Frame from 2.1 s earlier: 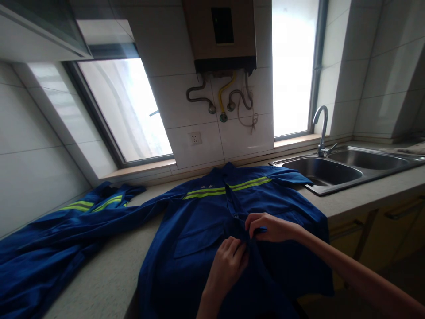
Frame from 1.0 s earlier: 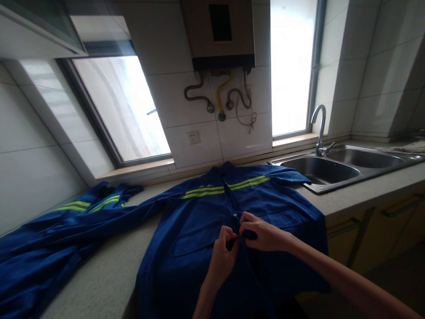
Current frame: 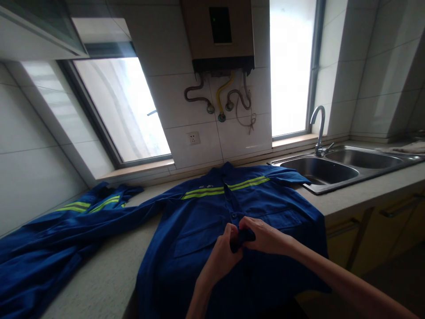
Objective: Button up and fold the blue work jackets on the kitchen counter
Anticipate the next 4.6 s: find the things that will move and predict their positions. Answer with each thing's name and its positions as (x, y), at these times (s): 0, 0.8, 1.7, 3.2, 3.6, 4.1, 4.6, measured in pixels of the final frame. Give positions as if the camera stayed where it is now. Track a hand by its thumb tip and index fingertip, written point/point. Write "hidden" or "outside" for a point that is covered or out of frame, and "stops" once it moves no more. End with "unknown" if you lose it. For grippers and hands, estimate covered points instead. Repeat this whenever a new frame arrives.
left hand: (240, 249)/(240, 236) (239, 237)/(240, 236) (237, 235)/(236, 233) (212, 202)/(205, 196) (211, 196)/(205, 191) (202, 199)/(205, 195) (223, 223)/(225, 221)
right hand: (247, 244)/(241, 231) (246, 239)/(241, 238) (243, 238)/(240, 234) (229, 202)/(232, 193) (226, 196)/(229, 189) (226, 194)/(226, 193) (245, 239)/(240, 235)

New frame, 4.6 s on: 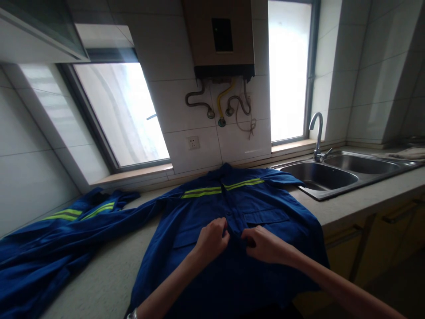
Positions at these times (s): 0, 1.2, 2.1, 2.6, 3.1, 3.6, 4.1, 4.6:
left hand: (226, 231)/(227, 230) (235, 236)/(239, 234) (238, 240)/(231, 229) (235, 243)/(232, 229) (234, 240)/(229, 230) (236, 239)/(238, 237) stops
right hand: (250, 249)/(244, 245) (246, 235)/(237, 231) (239, 233)/(235, 234) (239, 233)/(236, 236) (243, 243)/(236, 236) (243, 239)/(240, 239) stops

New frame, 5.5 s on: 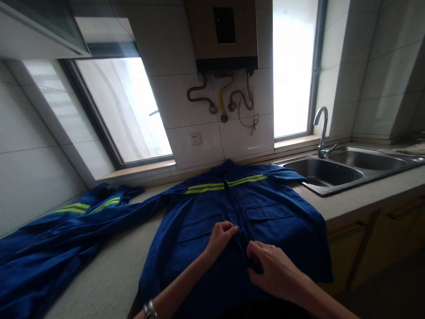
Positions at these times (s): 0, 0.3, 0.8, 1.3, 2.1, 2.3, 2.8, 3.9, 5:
left hand: (239, 226)/(236, 235) (237, 232)/(236, 225) (224, 259)/(218, 267) (247, 284)/(244, 290) (242, 305)/(253, 267) (226, 268)/(229, 264) (252, 244)/(244, 252) (249, 245)/(243, 254) (241, 248)/(246, 254)
right hand: (254, 270)/(251, 260) (268, 281)/(254, 274) (273, 294)/(259, 273) (277, 268)/(273, 253) (276, 262)/(273, 248) (273, 258)/(271, 249) (258, 254)/(258, 250) (257, 257)/(254, 255) (252, 251)/(252, 251)

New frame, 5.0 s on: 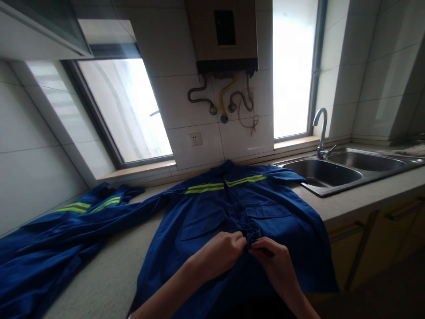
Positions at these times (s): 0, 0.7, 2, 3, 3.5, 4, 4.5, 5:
left hand: (239, 247)/(244, 253) (240, 252)/(245, 254) (248, 244)/(249, 243) (250, 247)/(248, 248) (248, 237)/(245, 242) (248, 233)/(242, 239) (246, 229)/(240, 237) (249, 239)/(249, 235)
right hand: (250, 249)/(250, 250) (251, 255)/(249, 251) (255, 236)/(252, 238) (249, 242)/(249, 244) (249, 247)/(249, 242) (250, 247)/(248, 242) (248, 246)/(247, 244) (251, 242)/(250, 238)

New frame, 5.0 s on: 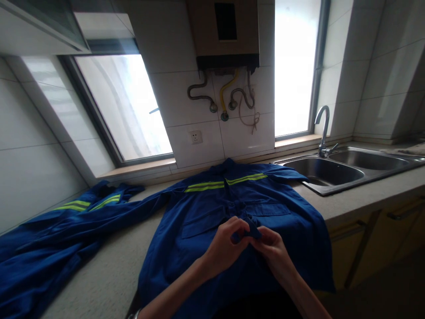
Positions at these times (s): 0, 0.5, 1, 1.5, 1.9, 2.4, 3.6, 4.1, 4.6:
left hand: (251, 239)/(251, 234) (248, 244)/(255, 238) (245, 250)/(252, 252) (252, 240)/(247, 236) (249, 240)/(247, 237) (250, 240)/(248, 240) (251, 240)/(250, 240) (255, 245)/(252, 241) (251, 242)/(250, 231)
right hand: (253, 242)/(252, 237) (256, 236)/(257, 232) (255, 241)/(260, 232) (257, 235)/(260, 229) (257, 236)/(260, 232) (256, 234)/(257, 232) (255, 235)/(256, 228) (256, 238)/(257, 230) (256, 237)/(252, 229)

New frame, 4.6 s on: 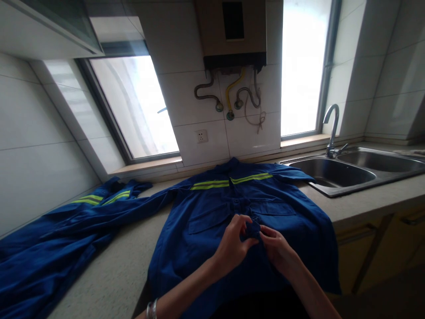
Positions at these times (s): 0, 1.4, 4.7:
left hand: (256, 240)/(254, 229) (252, 263)/(252, 256) (226, 189)/(227, 184)
right hand: (261, 235)/(257, 228) (278, 256)/(275, 245) (241, 276)/(238, 282)

